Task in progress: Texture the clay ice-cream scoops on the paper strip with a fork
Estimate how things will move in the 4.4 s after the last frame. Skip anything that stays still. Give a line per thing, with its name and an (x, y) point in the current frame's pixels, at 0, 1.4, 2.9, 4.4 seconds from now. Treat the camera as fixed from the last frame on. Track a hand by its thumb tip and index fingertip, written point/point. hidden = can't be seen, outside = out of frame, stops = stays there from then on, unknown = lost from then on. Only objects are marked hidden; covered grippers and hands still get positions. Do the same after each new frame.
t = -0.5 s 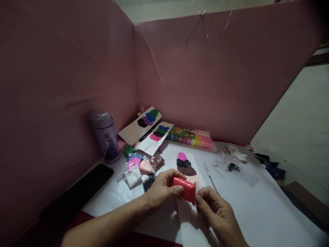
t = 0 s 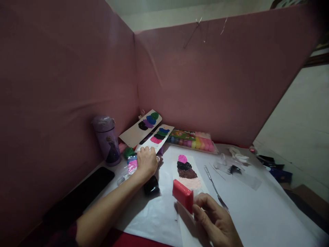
paper strip with blue, green, black and pink clay scoops: (157, 139) (153, 130) (150, 129) (150, 138)
left hand: (156, 155)/(153, 152) (139, 142)/(145, 137) (137, 143)/(140, 141) (132, 146)/(134, 146)

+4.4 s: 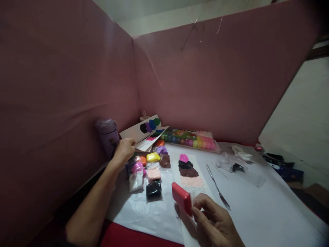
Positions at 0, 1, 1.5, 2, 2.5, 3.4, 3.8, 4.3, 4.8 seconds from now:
red clay packet: (182, 198) (177, 207) (159, 166) (156, 165) stops
green clay packet: hidden hidden (140, 152) (143, 152) (178, 184) (175, 184) (177, 183) (201, 172) (203, 171)
left hand: (134, 147)/(136, 146) (133, 149)/(135, 150) (133, 150)/(137, 151) (142, 156)/(146, 155) (182, 183)/(186, 181) (181, 180)/(182, 179) (179, 179)/(183, 178) (190, 197)/(187, 192) outside/(204, 245)
right hand: (194, 207)/(196, 217) (192, 217)/(194, 229) (170, 179)/(165, 182) (186, 197)/(179, 196) (195, 178)/(190, 186) (190, 188)/(186, 190) (189, 187)/(188, 190) (204, 177)/(205, 181) (207, 173)/(207, 177)

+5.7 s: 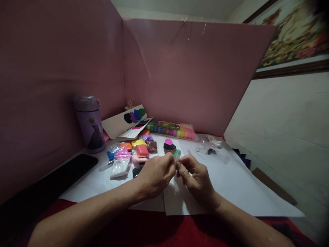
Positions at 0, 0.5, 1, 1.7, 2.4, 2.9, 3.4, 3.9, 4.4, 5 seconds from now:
green clay packet: (177, 156) (176, 157) (169, 151) (171, 156) (170, 158) stops
left hand: (174, 165)/(170, 170) (170, 164)/(168, 170) (175, 165)/(171, 172) (174, 154)/(171, 151) (174, 153)/(171, 151) (174, 154)/(171, 152) (175, 155)/(173, 153) (174, 154)/(173, 154) (174, 154)/(172, 155) (173, 152)/(171, 152)
right hand: (177, 165)/(177, 169) (182, 162)/(183, 166) (179, 166)/(170, 162) (179, 162)/(176, 151) (178, 163)/(174, 152) (178, 163)/(174, 152) (178, 163)/(176, 156) (177, 163)/(175, 158) (180, 164)/(174, 159) (180, 165)/(170, 152)

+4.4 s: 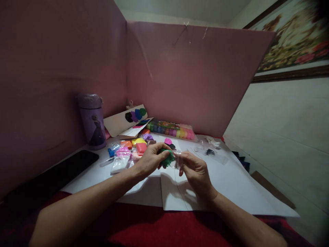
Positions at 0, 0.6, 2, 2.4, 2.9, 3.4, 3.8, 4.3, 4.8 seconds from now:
right hand: (179, 162)/(172, 156) (179, 163)/(169, 150) (180, 155)/(181, 155) (176, 158)/(173, 151) (178, 156)/(175, 153) (179, 158)/(176, 152) (181, 157)/(178, 154) (183, 155)/(177, 153) (175, 161)/(173, 154)

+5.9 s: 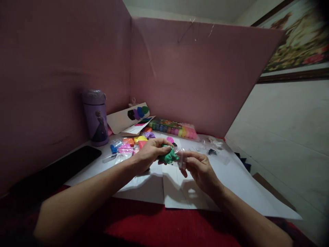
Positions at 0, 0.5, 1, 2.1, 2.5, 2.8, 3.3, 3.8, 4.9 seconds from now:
left hand: (175, 147)/(173, 149) (176, 149)/(173, 150) (173, 149)/(172, 150) (176, 149)/(170, 153) (176, 149)/(170, 154) (176, 148)/(170, 153) (175, 147)/(169, 153) (177, 156)/(174, 148) (180, 155)/(176, 154)
right hand: (184, 159)/(177, 154) (176, 161)/(173, 155) (173, 164)/(174, 161) (174, 163)/(173, 159) (174, 165)/(171, 160) (175, 164)/(174, 158) (175, 164)/(173, 160) (180, 158)/(178, 159) (177, 164)/(178, 166)

